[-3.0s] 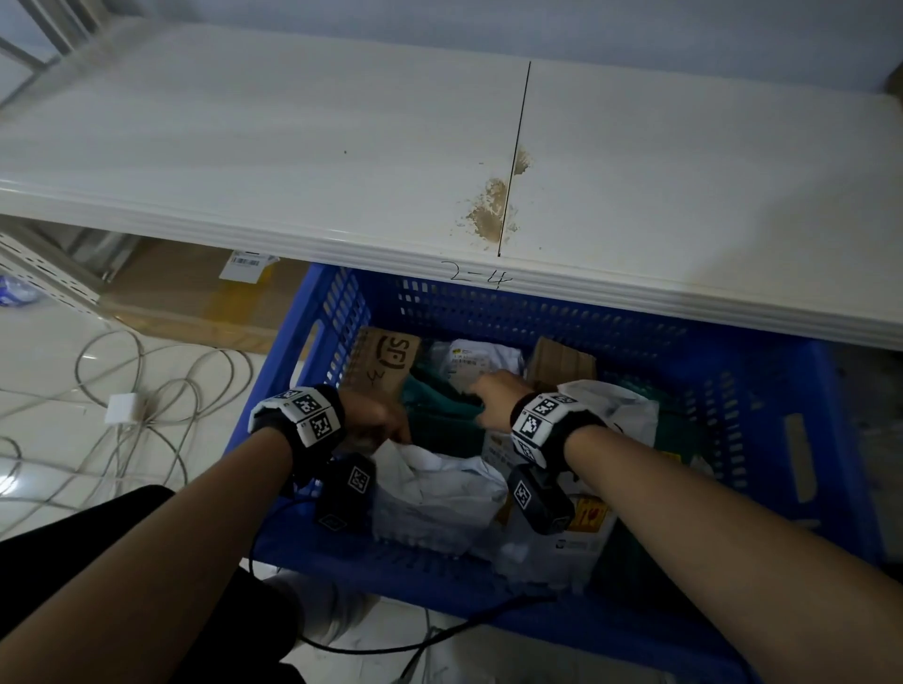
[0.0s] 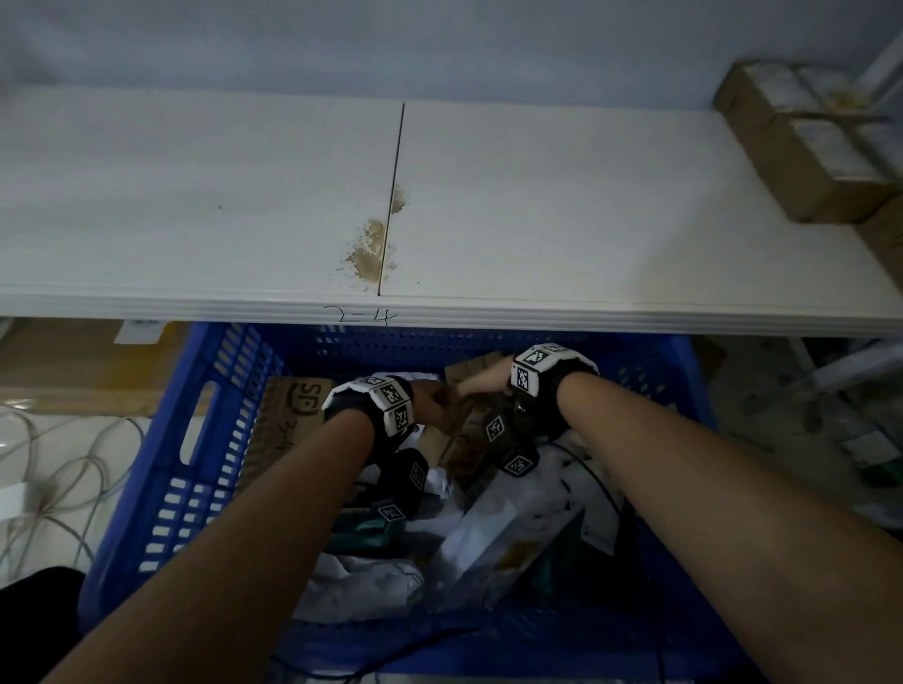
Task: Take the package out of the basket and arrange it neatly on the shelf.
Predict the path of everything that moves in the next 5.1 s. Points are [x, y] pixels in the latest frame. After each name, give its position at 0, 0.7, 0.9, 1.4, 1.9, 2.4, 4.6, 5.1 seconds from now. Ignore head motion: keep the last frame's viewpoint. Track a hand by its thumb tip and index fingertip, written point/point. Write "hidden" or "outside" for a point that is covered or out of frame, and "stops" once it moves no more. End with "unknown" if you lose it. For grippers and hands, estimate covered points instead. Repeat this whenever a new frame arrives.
cardboard box with yellow fragile sticker: [459, 426] [507, 359] [553, 284] [738, 231] [824, 243] [832, 233] [854, 252] [854, 252]
green mailer bag with white label: [578, 550] [578, 550] [578, 550] [578, 550] [578, 550] [578, 550] hidden [567, 518]
left hand: [452, 430]/[442, 419] [514, 363]/[519, 363] [577, 267]/[562, 294] [792, 242]/[757, 239] [885, 274]/[847, 261] outside/[884, 269] unknown
right hand: [442, 404]/[457, 402] [547, 324]/[541, 351] [602, 314]/[587, 311] [817, 214]/[791, 236] outside [898, 245]/outside unknown

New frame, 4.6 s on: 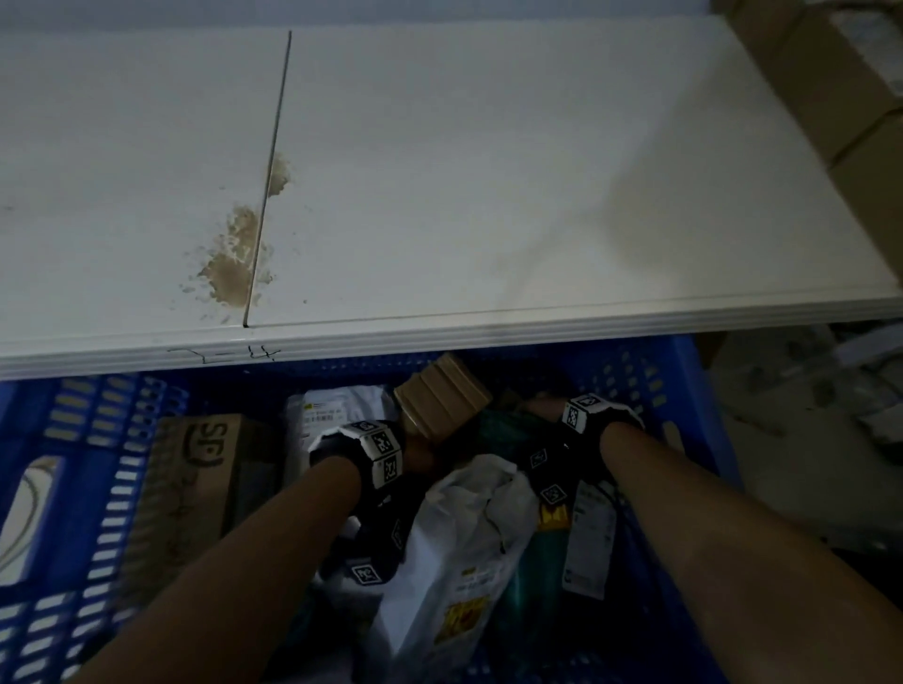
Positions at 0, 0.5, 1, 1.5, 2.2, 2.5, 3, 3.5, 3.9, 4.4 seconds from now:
cardboard box with white label: hidden hidden [463, 432] [452, 416] [476, 426] [478, 187] [621, 128] [718, 162] [725, 95] outside

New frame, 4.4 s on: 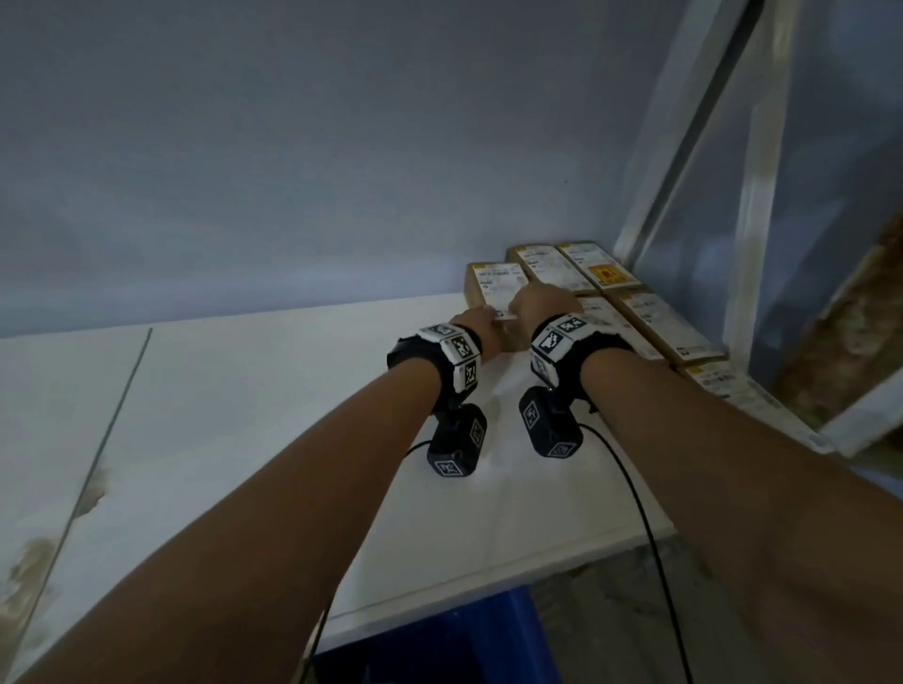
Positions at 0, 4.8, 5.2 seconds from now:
left hand: [503, 330]/[488, 310] outside outside
right hand: [510, 322]/[522, 310] outside outside

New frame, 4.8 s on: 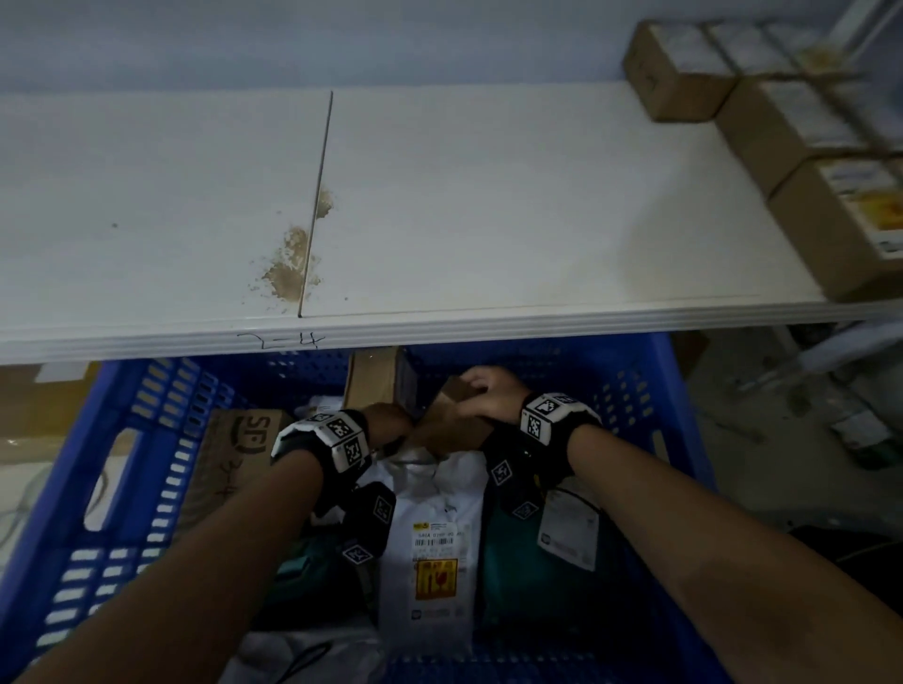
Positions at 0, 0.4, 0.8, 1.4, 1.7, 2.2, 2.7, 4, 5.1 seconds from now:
cardboard box with white label: [449, 420] [463, 420] [458, 353] [545, 210] [598, 185] [573, 191] [601, 263] [674, 181] [709, 130]
left hand: [407, 431]/[411, 431] [455, 407]/[432, 420] [501, 360]/[430, 352] [505, 236]/[506, 264] [662, 130]/[621, 197] [620, 205]/[604, 194] [652, 235]/[573, 176] [699, 244]/[670, 190] [728, 163]/[708, 122]
right hand: [446, 413]/[452, 394] [484, 371]/[494, 373] [482, 277]/[489, 298] [580, 162]/[568, 170] [585, 222]/[623, 131] [625, 226]/[608, 216] [691, 215]/[635, 182] [710, 176]/[726, 176] [726, 161]/[731, 147]

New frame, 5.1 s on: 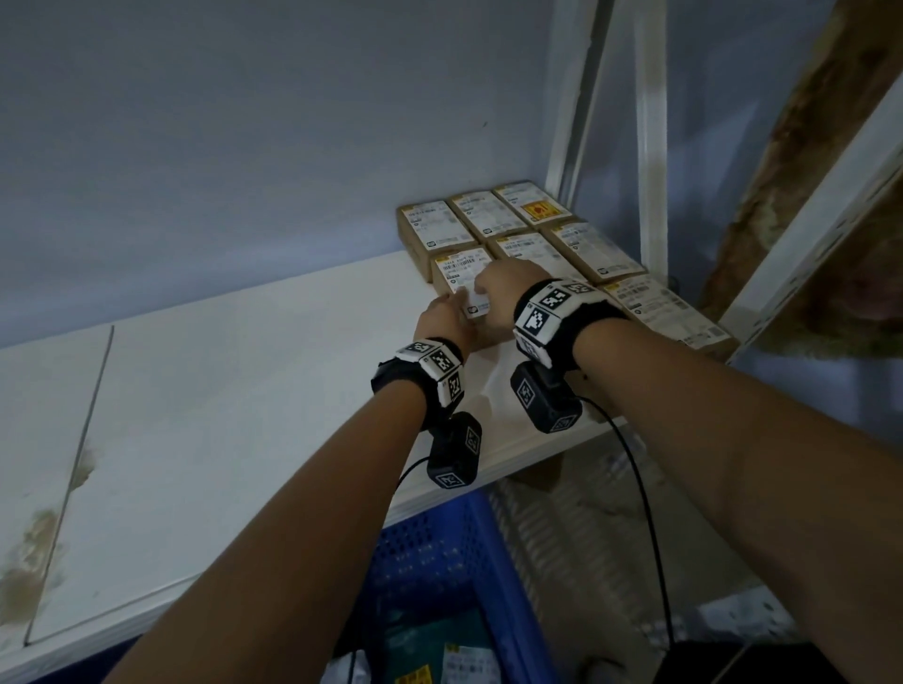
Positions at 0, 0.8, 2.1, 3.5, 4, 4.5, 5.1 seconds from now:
green mailer bag with white label: [440, 656] [440, 656] outside outside outside [477, 645] [456, 662]
left hand: [480, 320]/[458, 286] [367, 466]/[384, 433] outside outside outside outside outside
right hand: [483, 314]/[487, 298] [451, 367]/[442, 297] outside outside outside [378, 676]/[394, 666] outside/[402, 683]

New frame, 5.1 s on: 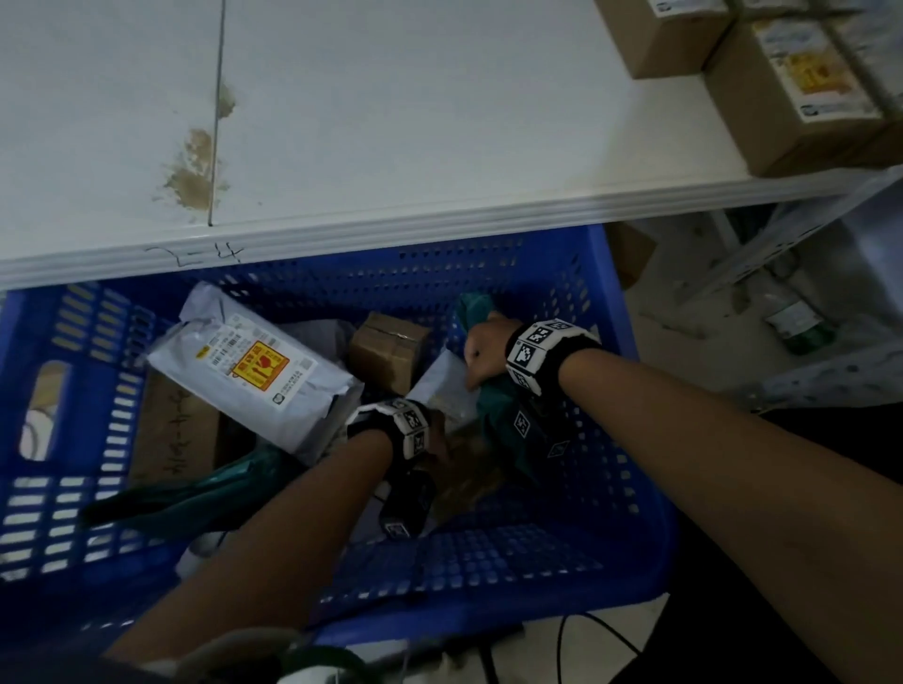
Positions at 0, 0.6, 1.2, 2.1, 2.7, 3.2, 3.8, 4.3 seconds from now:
cardboard box with white label: [461, 472] [348, 345] [507, 83] [461, 77] [627, 101] [697, 90] [711, 72] [719, 88]
green mailer bag with white label: [505, 395] [470, 416] stops
left hand: [442, 455]/[430, 442] [317, 351]/[311, 355] [533, 129]/[422, 98] [478, 120]/[476, 103] [648, 173]/[610, 143] [684, 175]/[644, 163] [694, 161]/[666, 160] [538, 222]/[531, 208]
right hand: [463, 384]/[486, 368] [358, 348]/[404, 316] [461, 11]/[496, 75] [482, 84]/[477, 87] [657, 86]/[670, 107] [730, 103]/[726, 105] [769, 86]/[747, 85] [732, 109]/[744, 72]

